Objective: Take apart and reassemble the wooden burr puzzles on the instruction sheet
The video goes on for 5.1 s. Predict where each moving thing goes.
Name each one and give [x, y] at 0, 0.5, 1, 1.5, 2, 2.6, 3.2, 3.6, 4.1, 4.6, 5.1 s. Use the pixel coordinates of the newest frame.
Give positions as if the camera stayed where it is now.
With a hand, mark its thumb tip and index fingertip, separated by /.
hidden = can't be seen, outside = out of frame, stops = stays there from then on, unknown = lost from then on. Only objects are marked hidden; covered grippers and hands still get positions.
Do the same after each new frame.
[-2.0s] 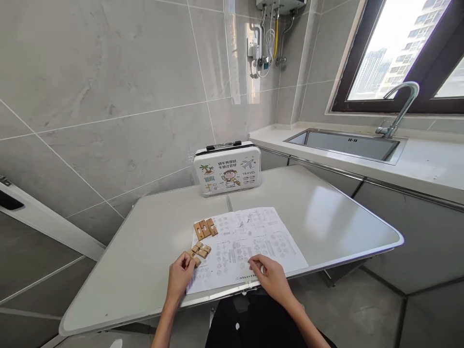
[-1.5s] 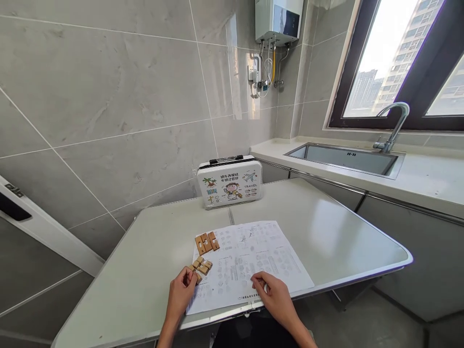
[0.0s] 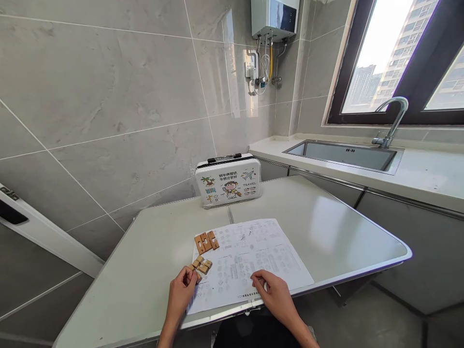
dark wooden slotted puzzle piece: [199, 245] [199, 245] [199, 245] [202, 237] [216, 246] [239, 258] [240, 262] [238, 259] [237, 254] [241, 256] [243, 256]
dark wooden notched puzzle piece: [206, 242] [206, 242] [206, 242] [210, 232] [248, 252] [250, 260] [258, 256] stops
dark wooden notched puzzle piece: [213, 240] [213, 240] [213, 240] [217, 233] [254, 256] [256, 266] [260, 265] [263, 257] [250, 259] stops
left hand: [197, 272]/[189, 284] [196, 269]/[188, 282] [197, 256]/[191, 255] [221, 242]/[219, 231] [250, 266]/[251, 245] [236, 265]/[234, 254] [239, 268]/[236, 265] [237, 265]/[236, 272] [234, 262]/[238, 260] [237, 266]/[241, 255] [241, 269]/[242, 259]
right hand: [254, 278]/[252, 283] [255, 277]/[252, 282] [255, 276]/[252, 281] [255, 276]/[252, 281] [256, 277]/[252, 280] [253, 271]/[258, 254] [253, 272]/[262, 254] [270, 253]/[265, 244] [256, 258]/[250, 258] [255, 260]/[250, 264] [256, 260]/[251, 264]

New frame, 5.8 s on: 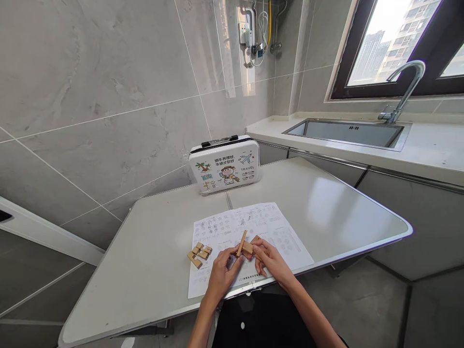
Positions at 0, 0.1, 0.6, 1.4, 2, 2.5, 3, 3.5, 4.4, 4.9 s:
dark wooden slotted puzzle piece: [241, 243] [241, 243] [243, 244] [232, 241] [240, 246] [240, 246] [239, 246] [239, 247] [239, 248] [229, 253]
dark wooden notched puzzle piece: [248, 248] [248, 249] [249, 249] [243, 250] [241, 249] [240, 251] [241, 252] [240, 254] [240, 253] [241, 257]
left hand: [241, 258]/[241, 248] [242, 258]/[242, 248] [243, 258]/[243, 250] [230, 248]/[232, 237] [238, 255]/[241, 242] [237, 256]/[238, 242] [236, 254]/[239, 242] [238, 256]/[241, 244] [238, 257]/[236, 241] [230, 251]/[233, 245]
right hand: [254, 246]/[251, 249] [254, 246]/[252, 249] [254, 246]/[252, 250] [250, 254]/[246, 253] [250, 255]/[246, 253] [247, 258]/[245, 255] [248, 258]/[246, 256] [247, 260]/[246, 258] [249, 257]/[245, 254] [248, 255]/[251, 264]

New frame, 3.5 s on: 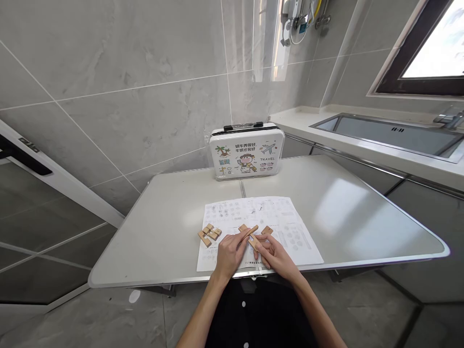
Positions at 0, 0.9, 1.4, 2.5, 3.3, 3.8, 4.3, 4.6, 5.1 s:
dark wooden slotted puzzle piece: [249, 232] [249, 232] [239, 235] [239, 235] [234, 240] [235, 240] stops
dark wooden notched puzzle piece: [267, 232] [267, 232] [267, 232] [265, 231] [242, 239] [243, 241] [243, 241] [240, 242] [233, 245]
dark wooden notched puzzle piece: [250, 238] [250, 237] [252, 241] [242, 247] [243, 248] [241, 249] [242, 249] [241, 248] [239, 244]
left hand: [247, 240]/[252, 229] [248, 240]/[246, 226] [240, 234]/[243, 229] [233, 228]/[236, 235] [234, 231]/[238, 236] [231, 231]/[238, 230] [232, 231]/[238, 232] [229, 230]/[235, 232] [227, 229]/[234, 229]
right hand: [257, 245]/[255, 243] [259, 242]/[254, 239] [259, 240]/[260, 249] [261, 236]/[267, 223] [234, 248]/[240, 232] [232, 253]/[241, 235] [233, 254]/[242, 236] [234, 254]/[242, 235] [241, 253]/[238, 251]

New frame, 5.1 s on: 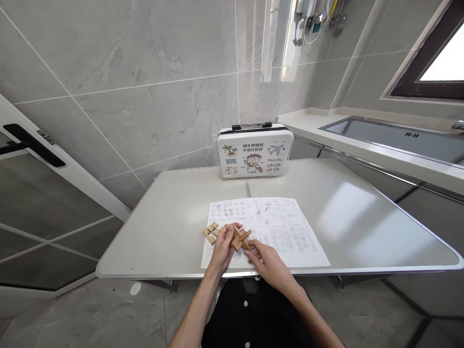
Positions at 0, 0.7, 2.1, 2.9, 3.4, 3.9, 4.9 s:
dark wooden slotted puzzle piece: [244, 237] [288, 210] [296, 198] stops
dark wooden notched puzzle piece: [239, 243] [286, 210] [295, 199] stops
dark wooden notched puzzle piece: [244, 243] [287, 211] [295, 198] stops
light wooden notched puzzle piece: [209, 236] [209, 236] [209, 236] [212, 234] [238, 243] [243, 247] [240, 244]
light wooden notched puzzle piece: [212, 226] [212, 226] [212, 226] [213, 225] [241, 232] [250, 237] [249, 242]
light wooden notched puzzle piece: [218, 232] [218, 232] [218, 232] [219, 231] [246, 243] [253, 249] [253, 249]
left hand: [232, 227]/[239, 228] [243, 230]/[245, 228] [246, 233]/[249, 235] [224, 233]/[214, 220] [251, 250]/[244, 229] [257, 261]/[249, 232] [246, 256]/[239, 232]
right hand: [245, 251]/[243, 250] [291, 219]/[288, 219] [301, 217]/[301, 213] [292, 238]/[290, 237] [292, 238]/[290, 237] [291, 238]/[289, 238] [261, 246]/[255, 243]

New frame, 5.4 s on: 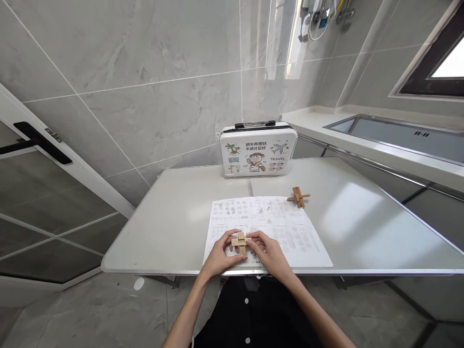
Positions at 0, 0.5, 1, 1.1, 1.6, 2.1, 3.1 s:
light wooden notched puzzle piece: [242, 246] [239, 242] [239, 241] [239, 241] [241, 246] [241, 247] [269, 225]
light wooden notched puzzle piece: [239, 242] [238, 234] [237, 234] [237, 234] [240, 239] [238, 241] [269, 223]
light wooden notched puzzle piece: [253, 246] [252, 245] [251, 244] [251, 244] [248, 244] [244, 245] [269, 226]
right hand: [248, 239]/[246, 239] [254, 234]/[255, 233] [253, 248]/[250, 242] [254, 246]/[250, 241] [251, 246]/[249, 243] [248, 247]/[243, 242] [275, 225]/[276, 237]

